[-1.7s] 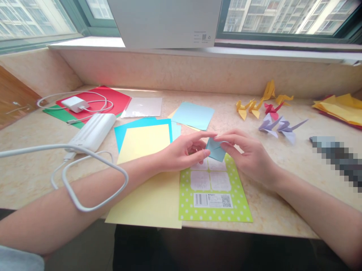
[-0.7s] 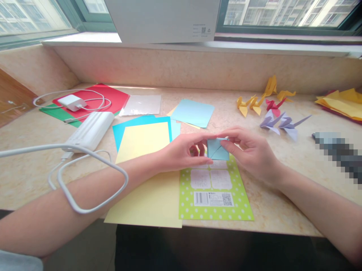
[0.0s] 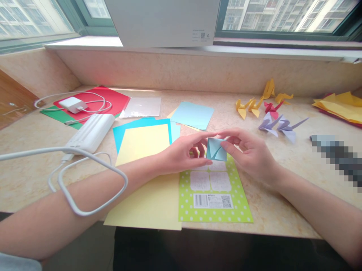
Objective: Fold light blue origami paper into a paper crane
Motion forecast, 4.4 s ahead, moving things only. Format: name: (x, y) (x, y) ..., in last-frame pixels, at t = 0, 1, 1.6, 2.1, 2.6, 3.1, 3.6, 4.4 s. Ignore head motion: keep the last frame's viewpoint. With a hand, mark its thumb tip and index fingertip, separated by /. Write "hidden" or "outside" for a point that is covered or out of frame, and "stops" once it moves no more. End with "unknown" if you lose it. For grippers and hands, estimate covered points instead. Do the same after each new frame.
light blue folded origami paper: (216, 150) (212, 160) (210, 162) (211, 162) (212, 162) (212, 153) stops
green polka-dot paper packet: (214, 189) (214, 189) (214, 189) (214, 189) (214, 189) (210, 193) (191, 201) (190, 201)
left hand: (211, 163)/(220, 136) (206, 157)/(209, 158) (207, 163)/(208, 166) (206, 169)/(208, 172) (207, 171)/(210, 170) (207, 162)/(218, 143) (207, 148)/(212, 136) (210, 154)/(216, 140)
right hand: (223, 144)/(218, 137) (224, 158)/(214, 162) (220, 173)/(213, 169) (221, 169)/(214, 170) (221, 171)/(214, 170) (222, 148)/(215, 147) (222, 148)/(213, 141) (223, 148)/(214, 142)

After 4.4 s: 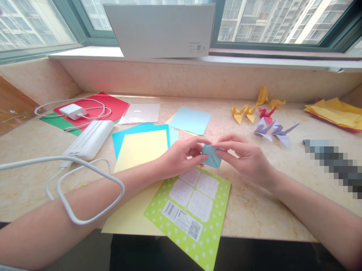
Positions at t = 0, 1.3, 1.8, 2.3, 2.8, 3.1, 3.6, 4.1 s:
light blue folded origami paper: (211, 156) (220, 147) (214, 143) (215, 144) (208, 180) (199, 180) (217, 155) (212, 161)
green polka-dot paper packet: (189, 207) (189, 207) (189, 207) (189, 207) (199, 224) (197, 222) (216, 183) (217, 180)
left hand: (207, 159)/(213, 146) (214, 160)/(210, 151) (208, 150)/(205, 145) (208, 161)/(208, 160) (202, 193)/(198, 198) (194, 199)/(195, 198) (216, 165)/(210, 160) (206, 157)/(213, 154)
right hand: (219, 153)/(211, 147) (229, 138)/(220, 132) (219, 153)/(211, 139) (222, 147)/(212, 136) (219, 187)/(196, 189) (212, 189)/(197, 186) (224, 151)/(218, 155) (222, 162)/(214, 161)

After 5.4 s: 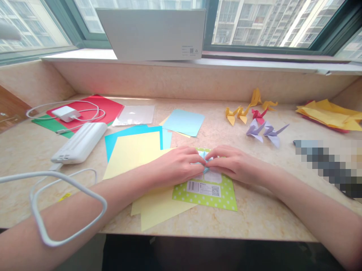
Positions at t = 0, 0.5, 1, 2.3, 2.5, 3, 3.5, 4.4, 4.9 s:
left hand: (203, 172)/(202, 176) (201, 167)/(200, 169) (202, 172)/(202, 172) (199, 164)/(203, 164) (199, 168)/(204, 167) (199, 167)/(202, 166) (198, 166)/(204, 160) (198, 161)/(204, 161) (198, 161)/(204, 162)
right hand: (212, 169)/(205, 170) (213, 169)/(206, 169) (214, 164)/(209, 167) (212, 161)/(204, 161) (214, 167)/(205, 165) (214, 170)/(205, 166) (214, 169)/(206, 165) (214, 166)/(208, 168) (221, 152)/(227, 158)

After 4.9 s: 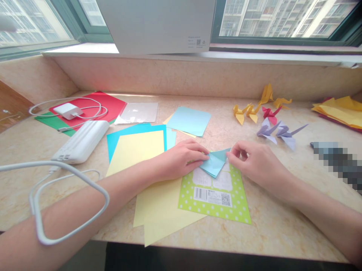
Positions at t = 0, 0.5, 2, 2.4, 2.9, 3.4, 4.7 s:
light blue folded origami paper: (215, 163) (213, 165) (212, 168) (215, 167) (215, 169) (217, 172) (216, 168)
left hand: (205, 163)/(212, 164) (206, 163)/(213, 163) (203, 165)/(212, 166) (204, 166)/(214, 167) (206, 169)/(214, 168) (208, 174)/(214, 171) (206, 168)/(211, 168)
right hand: (230, 154)/(237, 160) (226, 160)/(218, 159) (223, 172)/(216, 169) (225, 168)/(217, 158) (226, 165)/(218, 161) (228, 169)/(217, 164) (228, 164)/(219, 161)

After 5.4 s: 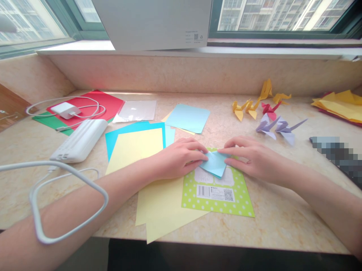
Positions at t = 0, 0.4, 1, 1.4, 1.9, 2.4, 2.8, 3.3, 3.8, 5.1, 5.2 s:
left hand: (204, 163)/(209, 163) (205, 157)/(207, 152) (204, 170)/(215, 173) (196, 163)/(213, 173) (196, 164)/(214, 172) (199, 166)/(213, 172) (199, 170)/(214, 176) (200, 168)/(217, 172) (203, 168)/(214, 169) (204, 165)/(219, 162) (203, 165)/(219, 164)
right hand: (227, 160)/(218, 157) (227, 159)/(217, 157) (228, 159)/(218, 156) (228, 163)/(218, 157) (228, 162)/(219, 161) (228, 164)/(223, 165) (222, 161)/(217, 159) (222, 161)/(217, 160) (226, 156)/(217, 153) (222, 178)/(212, 173) (221, 178)/(213, 177)

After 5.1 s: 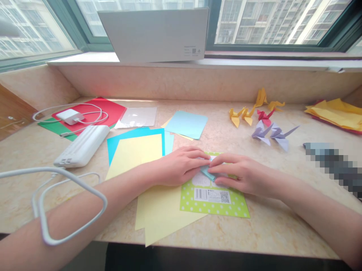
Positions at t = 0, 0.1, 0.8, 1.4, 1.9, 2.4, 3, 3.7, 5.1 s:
light blue folded origami paper: (209, 172) (208, 172) (219, 185) (219, 183) (220, 181) stops
left hand: (201, 170)/(216, 167) (201, 170)/(216, 169) (211, 178)/(219, 182) (213, 177)/(221, 179) (214, 177)/(222, 175) (217, 185)/(225, 175) (217, 187)/(223, 176) (216, 183)/(223, 176) (216, 184)/(222, 176)
right hand: (219, 182)/(210, 178) (218, 183)/(210, 181) (229, 189)/(225, 195) (230, 190)/(223, 191) (230, 191)/(223, 187) (233, 182)/(229, 180) stops

